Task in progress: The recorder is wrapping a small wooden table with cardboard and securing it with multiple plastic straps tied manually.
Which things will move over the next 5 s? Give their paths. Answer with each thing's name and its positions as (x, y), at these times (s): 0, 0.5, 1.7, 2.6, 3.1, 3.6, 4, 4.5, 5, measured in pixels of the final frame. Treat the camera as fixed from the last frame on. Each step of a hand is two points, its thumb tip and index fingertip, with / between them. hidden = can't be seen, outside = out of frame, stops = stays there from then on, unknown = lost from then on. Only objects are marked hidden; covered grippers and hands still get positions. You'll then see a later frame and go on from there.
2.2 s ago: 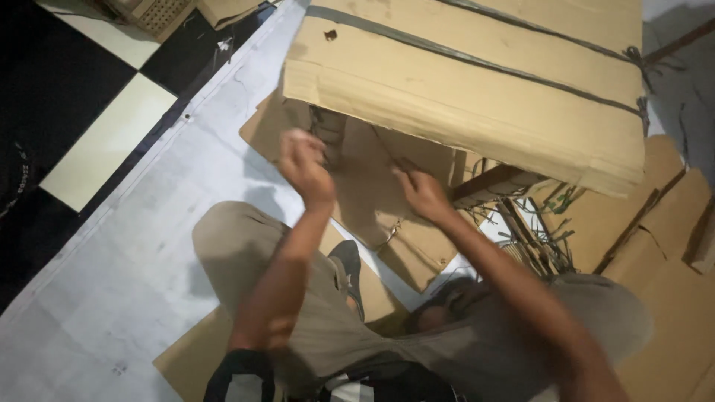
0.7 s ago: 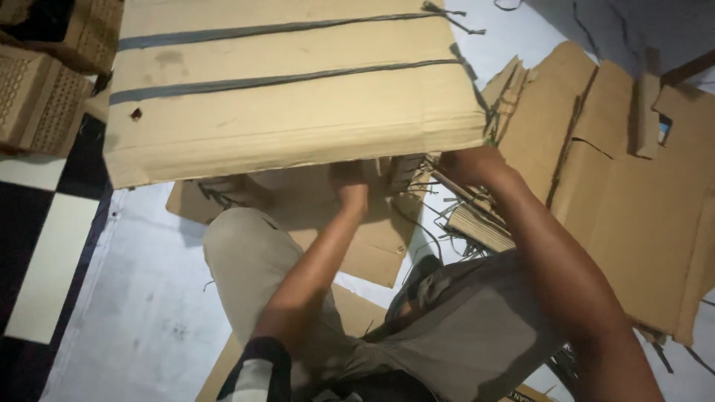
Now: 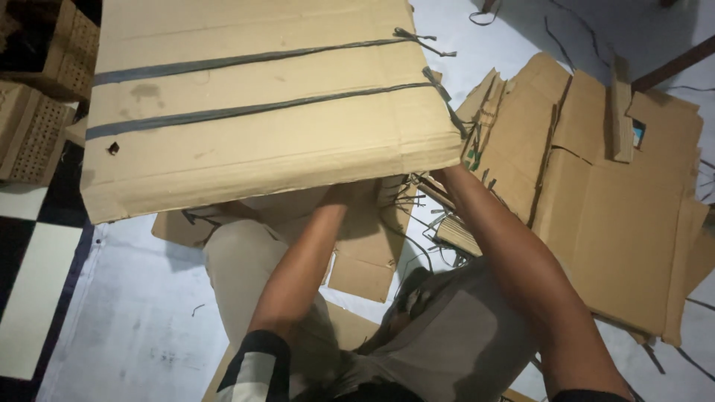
dark gray plastic strap: (445, 126) (471, 80) (184, 46) (261, 52) (259, 56) (261, 61) (261, 59) (257, 52) (256, 53)
left hand: (352, 203)/(350, 182) (290, 212)/(292, 217) (267, 10)/(272, 4) (403, 31)/(402, 7) (384, 31)/(387, 33) (385, 34)/(387, 35) (388, 32)/(390, 33) (386, 28)/(387, 30) (390, 26)/(390, 28)
right hand: (462, 114)/(464, 109) (459, 99)/(460, 95) (414, 53)/(414, 55) (418, 22)/(419, 27) (430, 30)/(429, 29) (443, 11)/(444, 15) (448, 22)/(446, 23) (407, 11)/(407, 13) (406, 14)/(399, 9)

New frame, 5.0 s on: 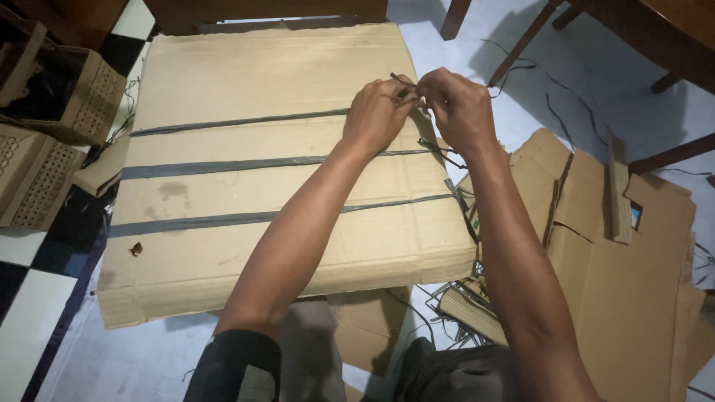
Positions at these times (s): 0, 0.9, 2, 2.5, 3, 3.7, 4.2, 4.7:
left hand: (412, 100)/(412, 100) (420, 110)/(430, 83) (408, 91)/(403, 98) (413, 94)/(410, 90) (418, 102)/(411, 107) (417, 104)/(415, 107) (416, 104)/(418, 103) (419, 111)/(420, 108)
right hand: (429, 92)/(423, 87) (432, 94)/(429, 104) (433, 108)/(434, 118) (428, 109)/(423, 118) (429, 110)/(426, 119) (433, 105)/(430, 107) (427, 109)/(429, 109) (434, 109)/(434, 105)

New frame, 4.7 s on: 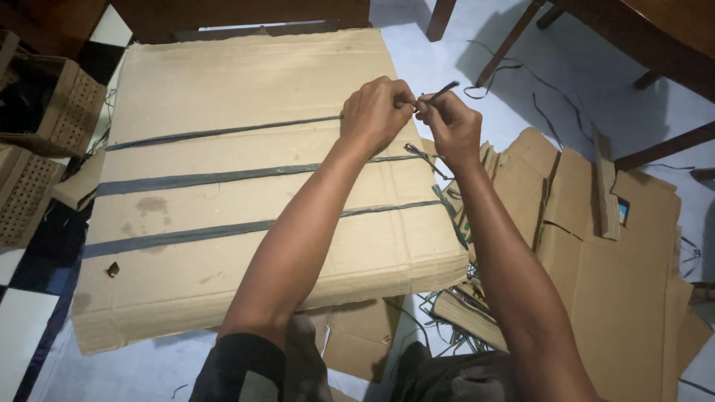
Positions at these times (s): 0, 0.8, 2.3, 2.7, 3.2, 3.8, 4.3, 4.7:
left hand: (406, 109)/(408, 106) (406, 111)/(409, 106) (402, 110)/(407, 109) (400, 108)/(404, 106) (399, 109)/(400, 108) (401, 110)/(404, 110) (441, 112)/(450, 100) (501, 289)/(510, 283)
right hand: (422, 107)/(421, 103) (420, 105)/(415, 100) (419, 103)/(413, 111) (424, 111)/(423, 113) (422, 122)/(421, 125) (422, 135)/(418, 126) (434, 168)/(432, 162) (456, 247)/(455, 253)

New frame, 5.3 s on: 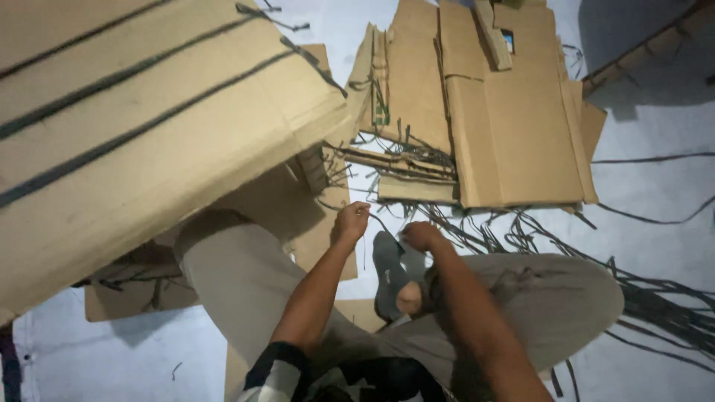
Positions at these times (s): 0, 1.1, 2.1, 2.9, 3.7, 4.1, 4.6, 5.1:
dark gray plastic strap: hidden (433, 212) (349, 211) (226, 254) hidden hidden hidden (160, 234)
left hand: (369, 214)/(372, 209) (377, 239)/(382, 233) (341, 196)/(346, 198) (201, 263)/(205, 263) (61, 250)/(72, 248) (56, 246)/(80, 245) (49, 250)/(78, 248) (33, 324)/(41, 310)
right hand: (404, 238)/(404, 233) (429, 233)/(428, 220) (355, 214)/(354, 212) (244, 248)/(248, 247) (162, 204)/(176, 209) (184, 206)/(168, 198) (138, 215)/(137, 198) (181, 236)/(203, 238)

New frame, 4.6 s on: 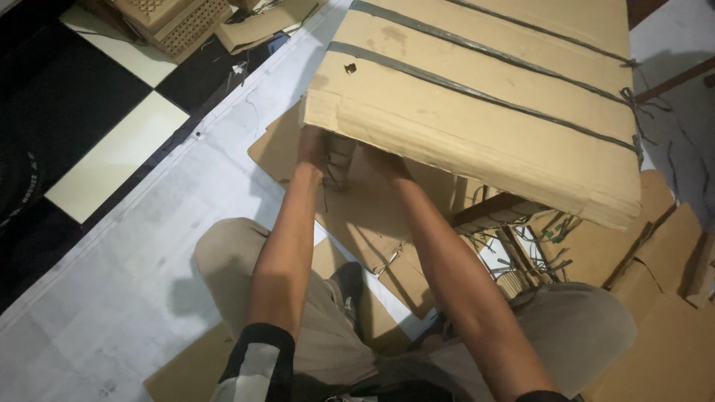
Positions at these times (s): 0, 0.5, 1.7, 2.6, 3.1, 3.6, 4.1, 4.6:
dark gray plastic strap: hidden (376, 162) (412, 175) (374, 177) (402, 174) (393, 185) (673, 167) (298, 188)
left hand: (311, 104)/(310, 115) (272, 137)/(277, 133) (456, 218)/(442, 217) (417, 189)/(416, 189) (443, 176)/(439, 170) (428, 182)/(421, 182) (379, 185)/(383, 185) (260, 130)/(276, 128)
right hand: (365, 134)/(369, 122) (381, 174)/(384, 188) (477, 221)/(472, 221) (508, 223)/(506, 216) (537, 201)/(534, 204) (574, 197)/(569, 198) (652, 181)/(642, 182) (646, 138)/(646, 129)

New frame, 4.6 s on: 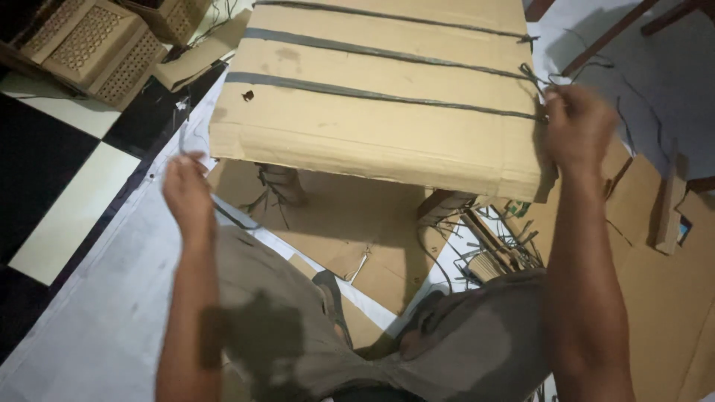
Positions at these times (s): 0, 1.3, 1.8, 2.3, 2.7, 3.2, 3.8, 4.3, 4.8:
dark gray plastic strap: (229, 213) outside (382, 6) (384, 12) (373, 20) (366, 24) (366, 24) (377, 12) (400, 7)
left hand: (186, 163)/(203, 158) (462, 1)/outside (485, 5)/(491, 6) (486, 11)/(491, 5) (483, 17)/(489, 6) (473, 19)/outside (452, 9)/(468, 6) (270, 1)/outside outside
right hand: (554, 101)/(553, 92) (531, 116)/(534, 110) (550, 116)/(545, 115) (558, 31)/(556, 33) (498, 31)/(499, 20) (497, 32)/(493, 24) (496, 32)/(492, 29) (498, 45)/(492, 35) (518, 42)/(516, 30)

